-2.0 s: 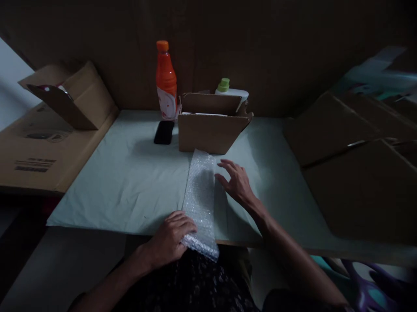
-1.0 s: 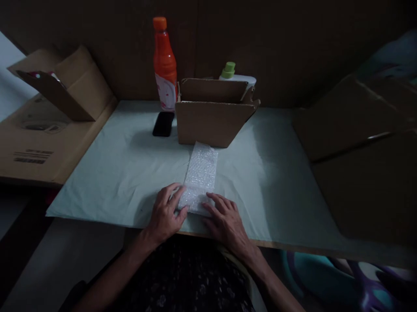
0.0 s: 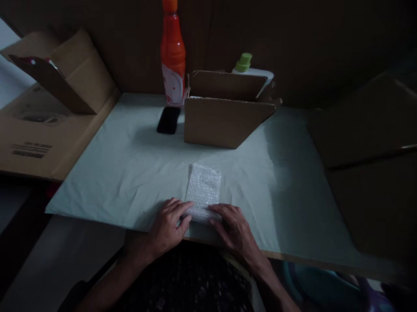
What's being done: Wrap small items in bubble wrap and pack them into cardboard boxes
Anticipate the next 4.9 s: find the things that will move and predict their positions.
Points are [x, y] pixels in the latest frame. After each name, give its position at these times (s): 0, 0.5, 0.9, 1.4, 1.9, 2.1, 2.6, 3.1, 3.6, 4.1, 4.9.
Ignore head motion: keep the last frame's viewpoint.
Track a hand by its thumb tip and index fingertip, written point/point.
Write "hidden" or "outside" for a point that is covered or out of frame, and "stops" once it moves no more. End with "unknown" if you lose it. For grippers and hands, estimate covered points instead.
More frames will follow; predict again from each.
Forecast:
long bubble wrap strip: [203, 194] [204, 199] [205, 193] [202, 205] [224, 221] [224, 208] [250, 211] [276, 120] [263, 156] [259, 153] [276, 166]
cardboard box with white carton: [225, 114] [225, 114] [225, 114] [225, 114] [225, 114] [225, 114] [231, 115] [221, 146] [218, 149] [220, 145] [234, 163]
left hand: [189, 212]/[195, 204] [190, 213]/[199, 200] [192, 199]/[187, 182] [202, 215]/[205, 202] [211, 230]/[219, 221] [207, 199]/[213, 185] [207, 117]/[214, 119] [190, 171]/[209, 168] [185, 167]/[206, 165] [172, 168]/[172, 143] [201, 191]/[202, 165]
right hand: [213, 216]/[208, 207] [213, 217]/[209, 206] [214, 209]/[209, 200] [215, 223]/[219, 197] [235, 222]/[225, 192] [232, 205]/[230, 207] [263, 206]/[255, 205] [307, 110]/[303, 115] [261, 149]/[254, 155] [314, 146]/[306, 149] [260, 186]/[261, 188]

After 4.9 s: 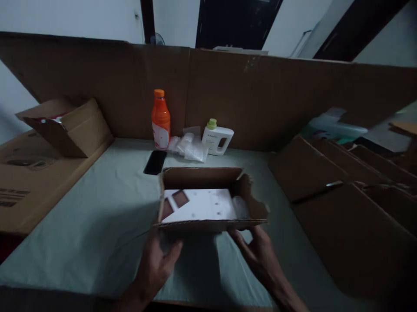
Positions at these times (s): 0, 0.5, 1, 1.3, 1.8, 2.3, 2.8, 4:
long bubble wrap strip: [240, 207] [211, 206] [94, 150] hidden hidden hidden hidden hidden
cardboard box with white carton: [207, 206] [188, 211] [77, 178] [27, 167] [34, 159] [61, 162] stops
cardboard box with purple-edged packs: [301, 169] [301, 169] [301, 169] [301, 169] [301, 169] [301, 169] [319, 172] [226, 196]
right hand: [233, 225]/[236, 227] [206, 235]/[210, 220] [104, 178]/[110, 157] [55, 170]/[58, 144] [97, 191]/[92, 186] unknown

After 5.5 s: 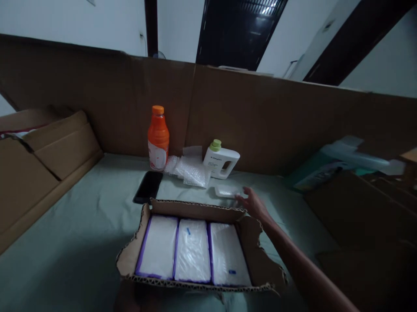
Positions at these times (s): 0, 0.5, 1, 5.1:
wide bubble wrap sheet: [196, 175] [196, 174] [210, 176] [223, 306]
right hand: [237, 190]/[238, 189] [202, 178]/[203, 175] [223, 173]/[223, 175] outside

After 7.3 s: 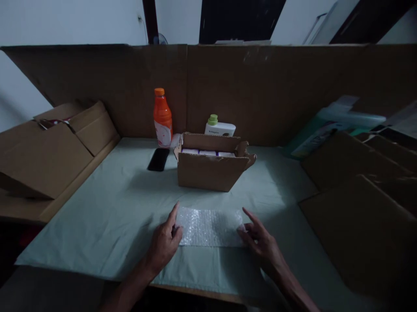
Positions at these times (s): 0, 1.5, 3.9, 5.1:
cardboard box with purple-edged packs: [210, 165] [210, 165] [114, 133] [111, 138]
wide bubble wrap sheet: [210, 227] [213, 151] [109, 125] [107, 126]
left hand: [178, 225]/[179, 205] [187, 143]/[192, 141] [116, 156]/[112, 154] [117, 161]/[115, 157]
right hand: [241, 227]/[241, 209] [249, 146]/[244, 149] unknown

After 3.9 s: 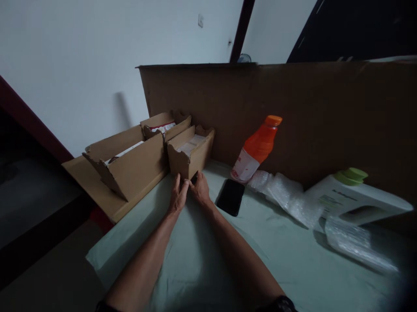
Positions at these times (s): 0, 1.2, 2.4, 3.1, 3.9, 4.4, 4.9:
left hand: [187, 180]/[180, 173] [184, 184]/[182, 177] [263, 282]/[268, 265] outside outside/[302, 306] outside/[286, 290] unknown

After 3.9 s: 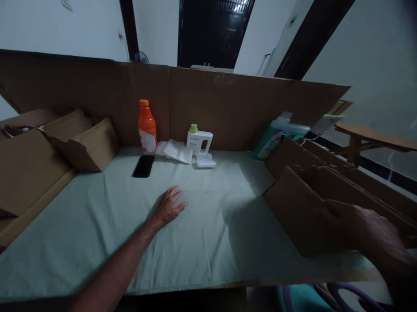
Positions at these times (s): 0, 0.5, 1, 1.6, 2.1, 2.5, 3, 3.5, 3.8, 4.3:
cardboard box with red packets: [316, 211] [195, 195] [195, 197] [174, 171] [175, 170] [176, 168] [186, 160] stops
small bubble wrap sheet: [205, 160] [205, 160] [205, 160] [205, 160] [218, 172] [231, 177] [231, 177] [221, 196] [197, 218] [190, 220]
left hand: [185, 202]/[184, 194] [169, 213]/[165, 186] unknown
right hand: [310, 201]/[316, 209] [220, 205]/[218, 204] [210, 226]/[214, 218] [205, 183]/[201, 172] [224, 182]/[220, 178] [206, 193]/[205, 175] [212, 189]/[210, 174] [221, 224]/[213, 224] [196, 251]/[191, 253] [200, 256]/[193, 248]

